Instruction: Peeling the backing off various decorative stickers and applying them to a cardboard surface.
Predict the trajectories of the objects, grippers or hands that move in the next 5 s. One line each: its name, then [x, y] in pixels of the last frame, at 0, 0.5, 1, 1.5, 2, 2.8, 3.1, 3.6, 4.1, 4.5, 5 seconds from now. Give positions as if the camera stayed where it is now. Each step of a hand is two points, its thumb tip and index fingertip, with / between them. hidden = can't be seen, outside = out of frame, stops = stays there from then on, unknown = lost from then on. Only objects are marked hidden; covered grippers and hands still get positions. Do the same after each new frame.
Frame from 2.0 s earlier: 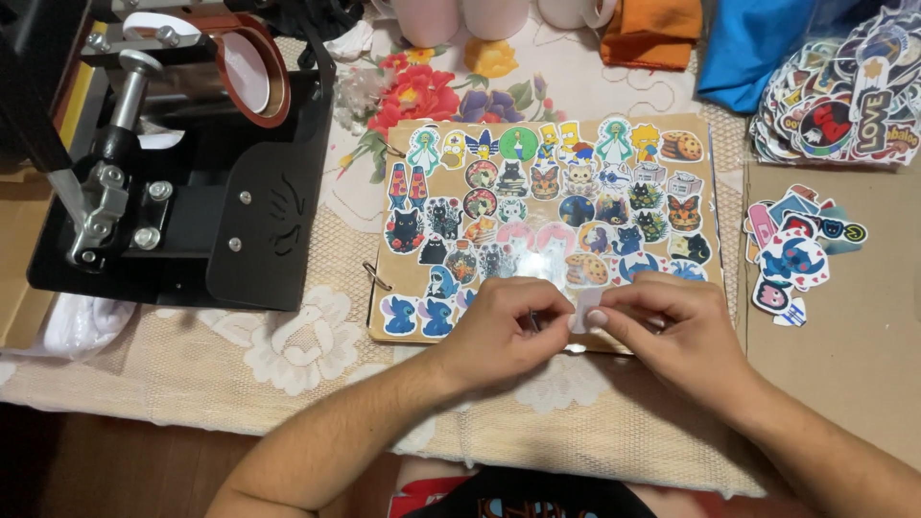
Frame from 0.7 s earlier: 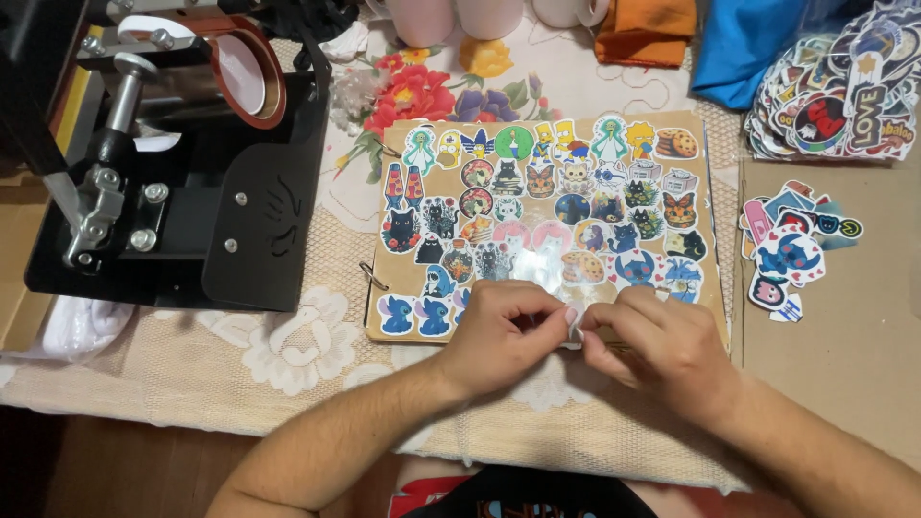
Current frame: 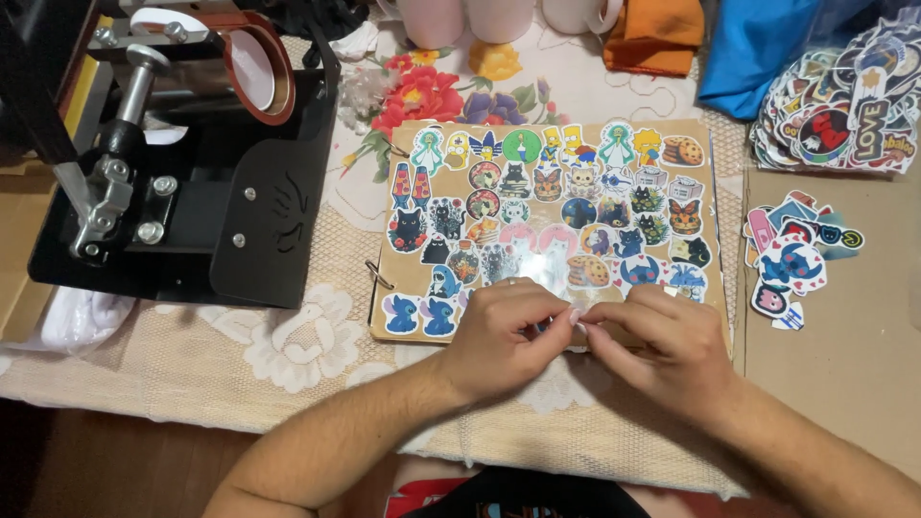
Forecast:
orange bandage sticker: [576, 318] [577, 320] [550, 287] [568, 309] [563, 304] [552, 276] [575, 290] [564, 285] [597, 337] [603, 342] [698, 298]
left hand: [573, 309]/[579, 326] [570, 306]/[577, 322] [546, 273]/[546, 297] [562, 296]/[564, 315] [555, 283]/[554, 305] [539, 262]/[543, 278] [559, 285]/[568, 283] [551, 281]/[564, 280] [581, 330]/[598, 322] [580, 335]/[597, 326] [526, 326]/[554, 249]
right hand: [587, 324]/[589, 323] [586, 330]/[595, 334] [587, 347]/[595, 343] [590, 336]/[584, 322] [597, 330]/[587, 325] [655, 263]/[634, 240] [647, 281]/[621, 275] [797, 226]/[793, 188] [617, 349]/[617, 341] [638, 341]/[636, 332] [756, 257]/[766, 230]

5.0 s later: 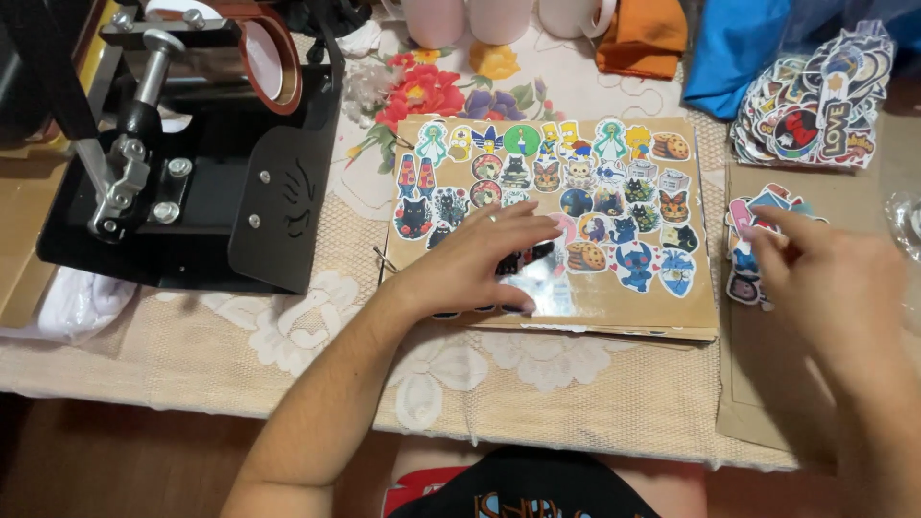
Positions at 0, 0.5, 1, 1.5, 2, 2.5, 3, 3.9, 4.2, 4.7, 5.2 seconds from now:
orange bandage sticker: [691, 276] [779, 237] stops
white sticker with blue lettering: [551, 296] [552, 298] [555, 297] [579, 283] [581, 267] [580, 273] [576, 276] [580, 271] [572, 259] [577, 253] [696, 233]
left hand: [532, 305]/[558, 232] [526, 331]/[558, 228] [525, 332]/[556, 234] [563, 295]/[555, 305] [571, 284]/[586, 281] [575, 287]/[584, 287] [569, 277]/[576, 293] [567, 276]/[578, 285] [557, 265]/[563, 285] [559, 257]/[562, 280] [538, 234]/[544, 239]
right hand: [741, 241]/[749, 216] [562, 313]/[562, 277] [576, 298]/[579, 294] [606, 311]/[590, 302] [596, 292]/[589, 276] [594, 287]/[589, 283] [589, 289]/[588, 287] [591, 287]/[586, 283] [616, 289]/[610, 289] [644, 232]/[631, 215] [678, 237]/[679, 231]

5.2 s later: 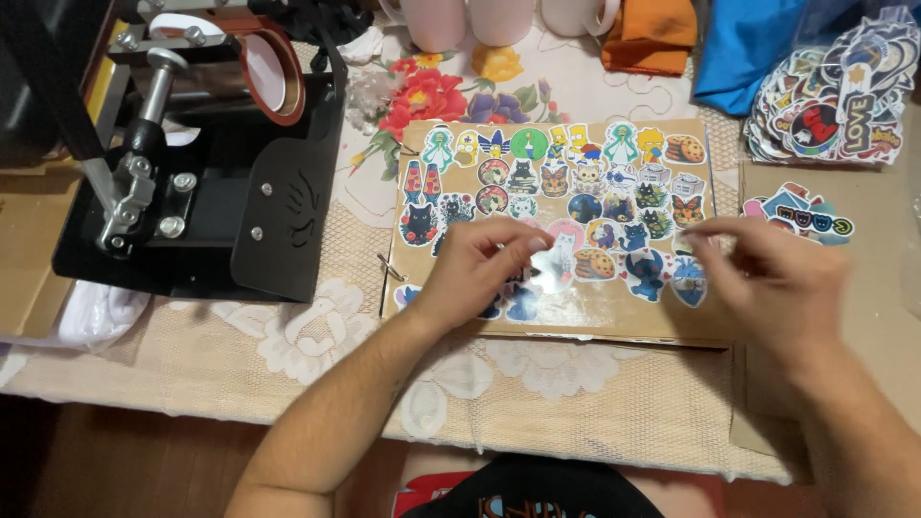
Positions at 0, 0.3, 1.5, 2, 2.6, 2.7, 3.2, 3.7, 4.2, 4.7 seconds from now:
white sticker with blue lettering: [706, 240] [766, 227] stops
blue Stitch sticker: [521, 302] [521, 302] [560, 255] [564, 252] [558, 261] [557, 269] [556, 260] [554, 270] [560, 263] [556, 256]
left hand: [541, 244]/[548, 249] [511, 284]/[512, 267] [543, 261]/[545, 261] [550, 256]/[562, 252] [555, 267]/[563, 268] [555, 268]/[564, 271] [545, 261]/[557, 272] [554, 268]/[563, 278] [548, 262]/[560, 271] [542, 255]/[554, 269]
right hand: [689, 244]/[690, 237] [766, 249]/[769, 237] [605, 229]/[587, 242] [581, 262]/[580, 263] [587, 265]/[572, 267] [587, 268]/[572, 264] [586, 265]/[581, 259] [576, 270]/[563, 265] [580, 270]/[575, 262] [625, 238]/[609, 245]

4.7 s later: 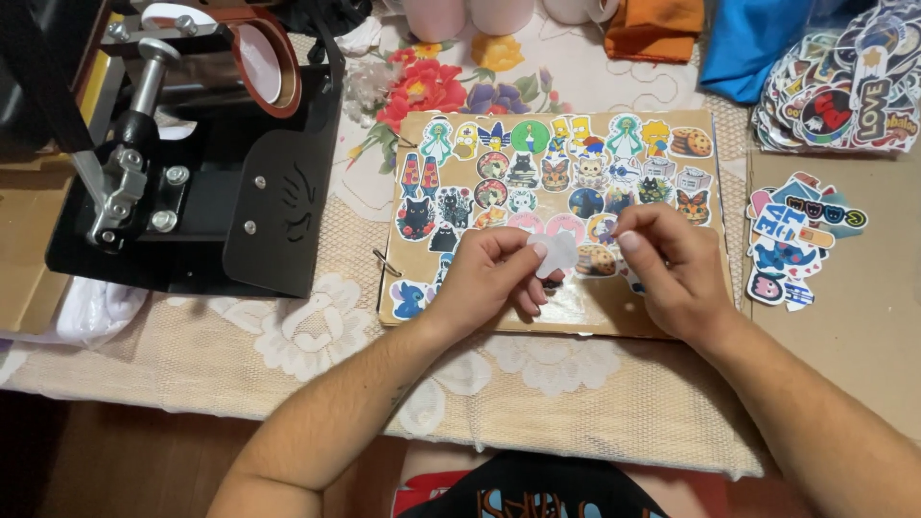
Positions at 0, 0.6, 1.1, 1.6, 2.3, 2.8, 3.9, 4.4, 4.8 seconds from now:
blue Stitch sticker: [555, 252] [552, 249] hidden hidden [789, 205] stops
black cat sticker with red flowers: hidden hidden [549, 264] [549, 264] [544, 267] [538, 272] [555, 258] [564, 261] [558, 245]
left hand: [542, 251]/[555, 265] [550, 266]/[554, 258] [530, 229]/[534, 215] [437, 163]/[453, 153] [531, 337]/[547, 194] [532, 341]/[552, 203] [553, 263]/[568, 273] [556, 262]/[574, 281] [547, 253]/[565, 266]
right hand: [627, 233]/[611, 240] [634, 207]/[604, 214] [725, 191]/[732, 192] [775, 230]/[737, 216] [562, 272]/[559, 247] [570, 270]/[573, 265] [571, 264]/[564, 254] [571, 260]/[568, 258] [579, 258]/[584, 243]

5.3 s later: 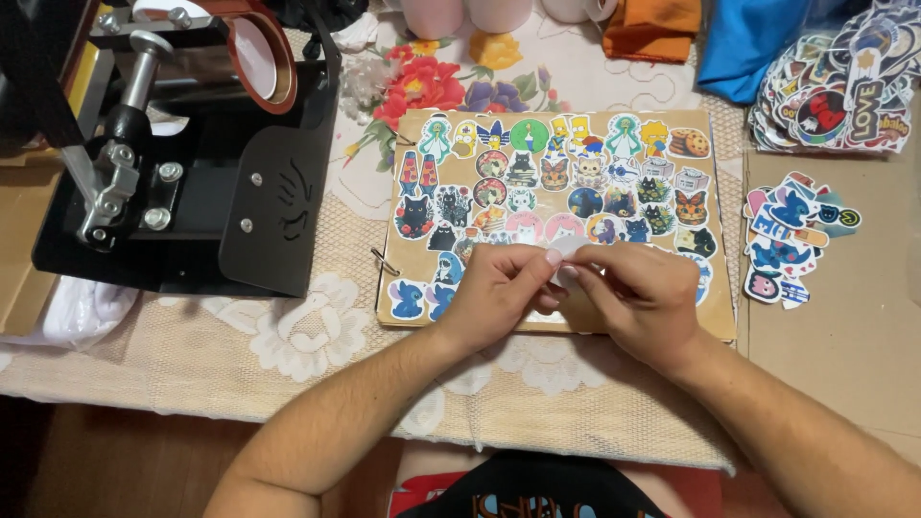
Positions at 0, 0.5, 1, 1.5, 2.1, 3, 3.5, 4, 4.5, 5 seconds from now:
black cat sticker with red flowers: [566, 256] [566, 262] [564, 260] [557, 242] [550, 217] [576, 235] [656, 218] [727, 227] [791, 235] [791, 235]
left hand: [557, 255]/[574, 273] [553, 253]/[570, 271] [552, 249]/[568, 268] [538, 234]/[556, 254] [524, 218]/[538, 229] [550, 250]/[545, 196] [550, 250]/[554, 211] [564, 272]/[568, 249] [576, 288]/[582, 265] [575, 282]/[583, 267]
right hand: [572, 260]/[567, 260] [570, 257]/[572, 259] [571, 259]/[575, 261] [614, 240]/[609, 244] [673, 202]/[659, 208] [639, 204]/[621, 176] [681, 216]/[680, 221] [806, 201]/[781, 194] [569, 283]/[555, 226] [615, 272]/[578, 209]

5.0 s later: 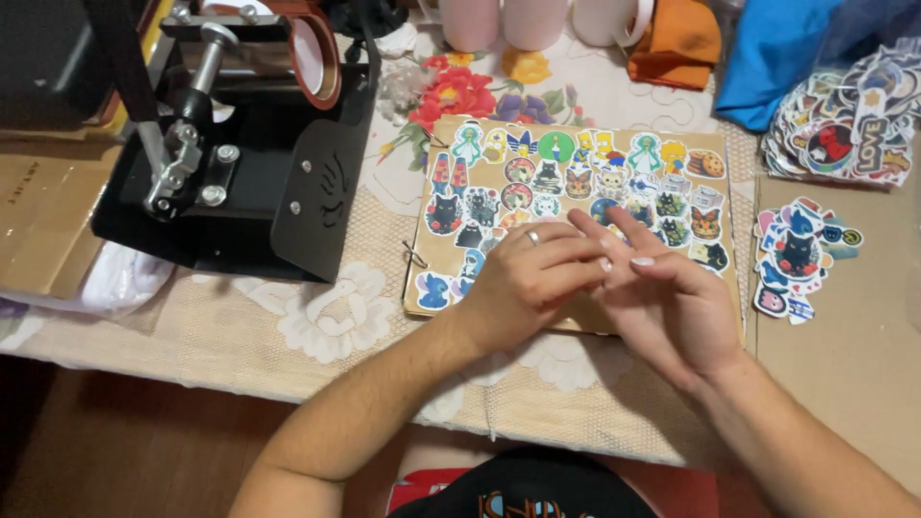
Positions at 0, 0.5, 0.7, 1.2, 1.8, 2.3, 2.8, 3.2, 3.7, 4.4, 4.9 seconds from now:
blue Stitch sticker: [505, 295] [505, 295] [505, 295] [505, 295] [503, 292] [561, 297] [584, 273] [574, 275] [588, 278] stops
left hand: [598, 278]/[605, 265] [391, 89]/[409, 95] [380, 90]/[393, 79] [399, 71]/[407, 63] [485, 245]/[519, 245] [554, 232]/[564, 244] [574, 274]/[579, 274] [582, 281]/[581, 281] [581, 291]/[592, 271] [580, 282]/[590, 280] [576, 288]/[580, 278]
right hand: [636, 270]/[603, 213] [607, 259]/[589, 231] [580, 296]/[560, 272] [507, 310]/[502, 272] [512, 297]/[514, 280] [587, 308]/[578, 310] [612, 284]/[609, 265] [593, 278]/[596, 288] [603, 276]/[612, 292] stops

